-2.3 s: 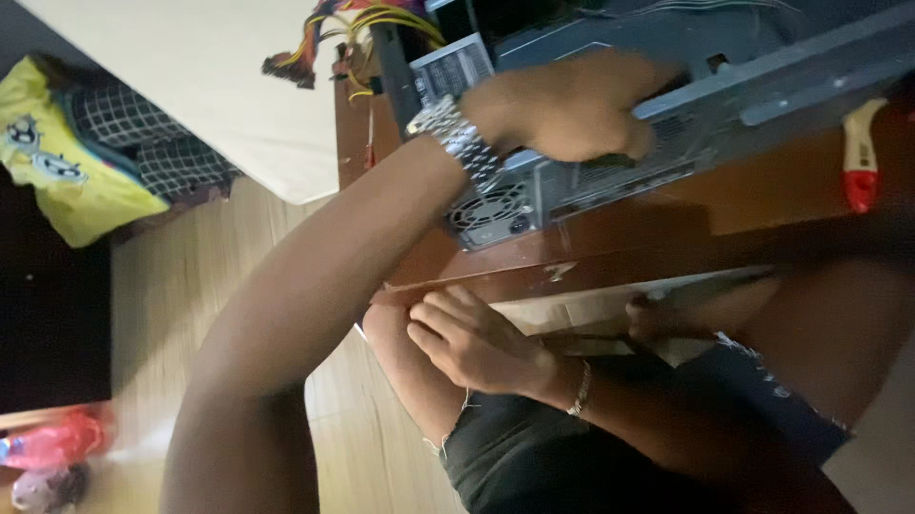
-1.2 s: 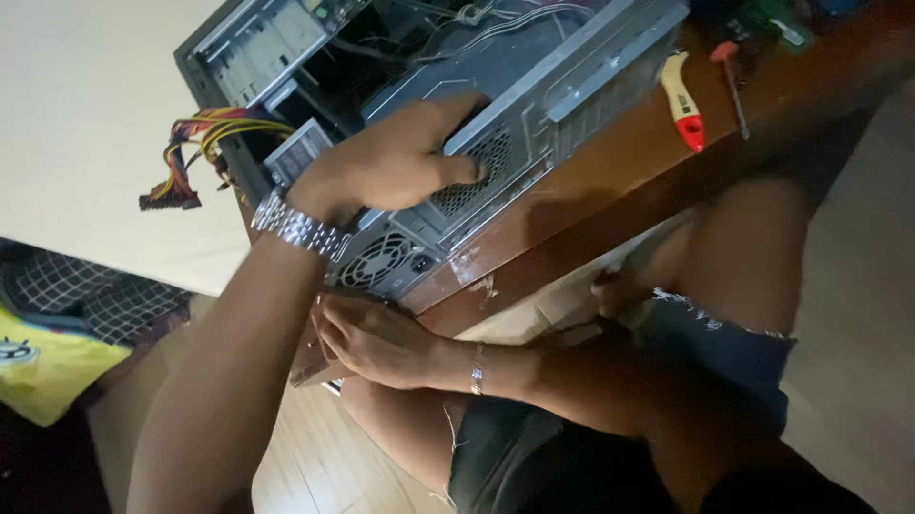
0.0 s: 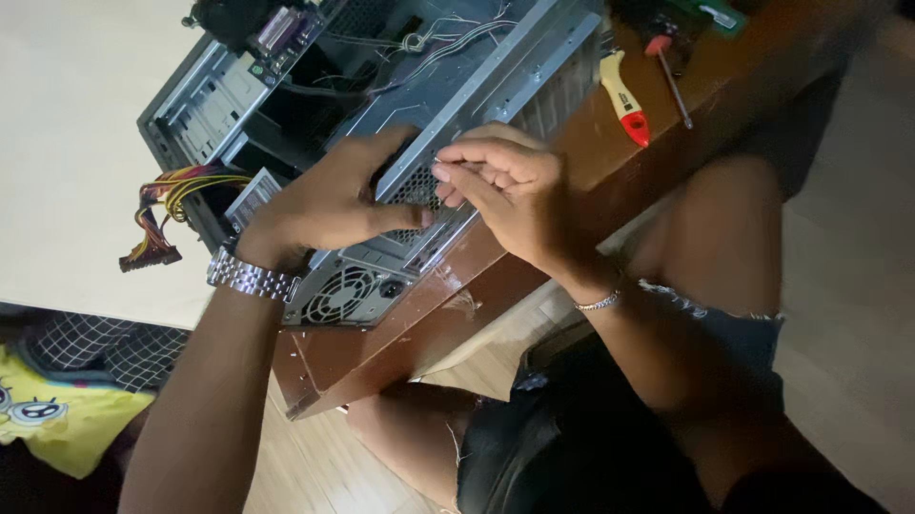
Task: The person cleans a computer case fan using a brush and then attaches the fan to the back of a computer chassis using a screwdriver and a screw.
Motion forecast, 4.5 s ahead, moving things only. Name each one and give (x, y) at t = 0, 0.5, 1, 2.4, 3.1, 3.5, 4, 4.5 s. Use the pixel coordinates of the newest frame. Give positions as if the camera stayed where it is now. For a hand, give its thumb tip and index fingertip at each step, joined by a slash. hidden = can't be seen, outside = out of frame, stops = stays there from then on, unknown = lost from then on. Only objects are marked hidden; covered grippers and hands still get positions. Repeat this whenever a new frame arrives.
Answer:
screwdriver with black and orange handle: (659, 47) (659, 47) (659, 47) (659, 47) (659, 47) (659, 47) (665, 38) (717, 7)
left hand: (440, 215)/(444, 157) (443, 211)/(441, 153) (441, 197)/(441, 159) (429, 159)/(432, 156) (428, 158)/(429, 164) (429, 158)/(426, 165) (430, 161)/(427, 169) (436, 161)/(417, 179)
right hand: (445, 168)/(440, 157) (442, 158)/(429, 150) (436, 155)/(432, 152) (448, 164)/(449, 152) (455, 157)/(444, 158) (587, 139)/(584, 121) (697, 83)/(695, 108) outside

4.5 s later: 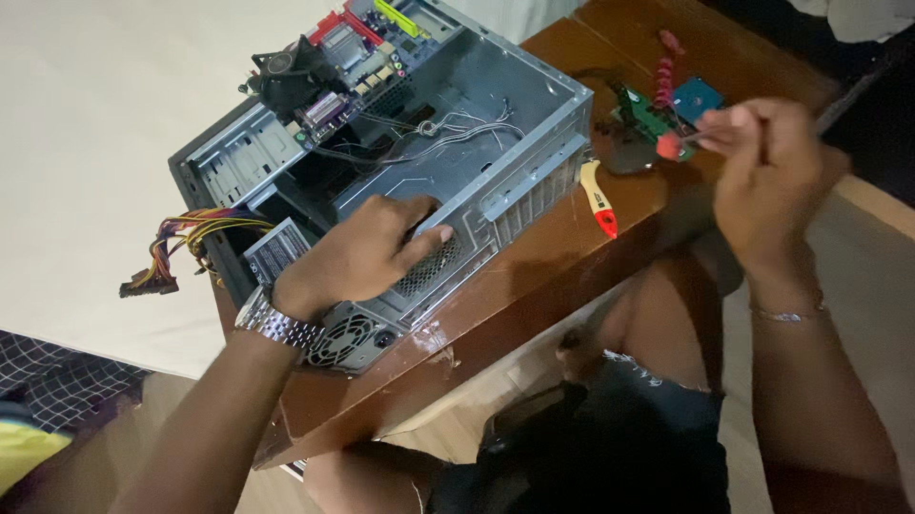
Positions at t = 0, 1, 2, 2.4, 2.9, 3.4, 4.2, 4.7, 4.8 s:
screwdriver with black and orange handle: (669, 146) (526, 381) (540, 294) (540, 293) (543, 292) (550, 288) (535, 295) stops
right hand: (746, 110)/(737, 112) (567, 389)/(526, 377) (554, 320)/(549, 284) (545, 306)/(544, 289) (548, 307)/(542, 289) (556, 302)/(549, 283) (547, 325)/(556, 302) (549, 338)/(562, 303) (546, 344)/(565, 308)

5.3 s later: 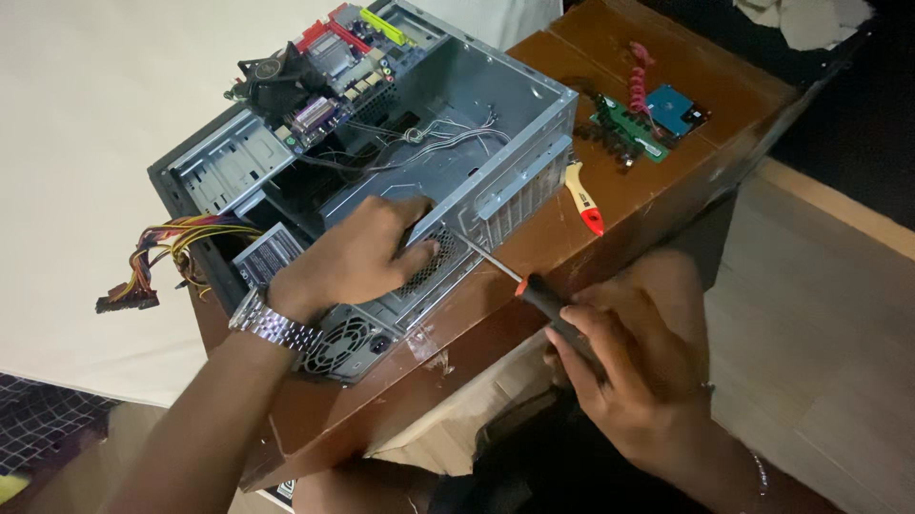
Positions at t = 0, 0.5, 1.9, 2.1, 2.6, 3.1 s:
screwdriver with black and orange handle: (525, 286) (523, 289) (526, 287) (530, 283) (544, 274) (635, 256)
left hand: (440, 247)/(423, 251) (440, 250)/(421, 252) (438, 248)/(420, 250) (439, 247)/(426, 248) (446, 243)/(446, 226) (453, 226)/(440, 225)
right hand: (547, 340)/(571, 307) (542, 339)/(574, 304) (544, 320)/(558, 298) (549, 310)/(562, 271) (573, 294)/(578, 264) (634, 267)/(656, 274)

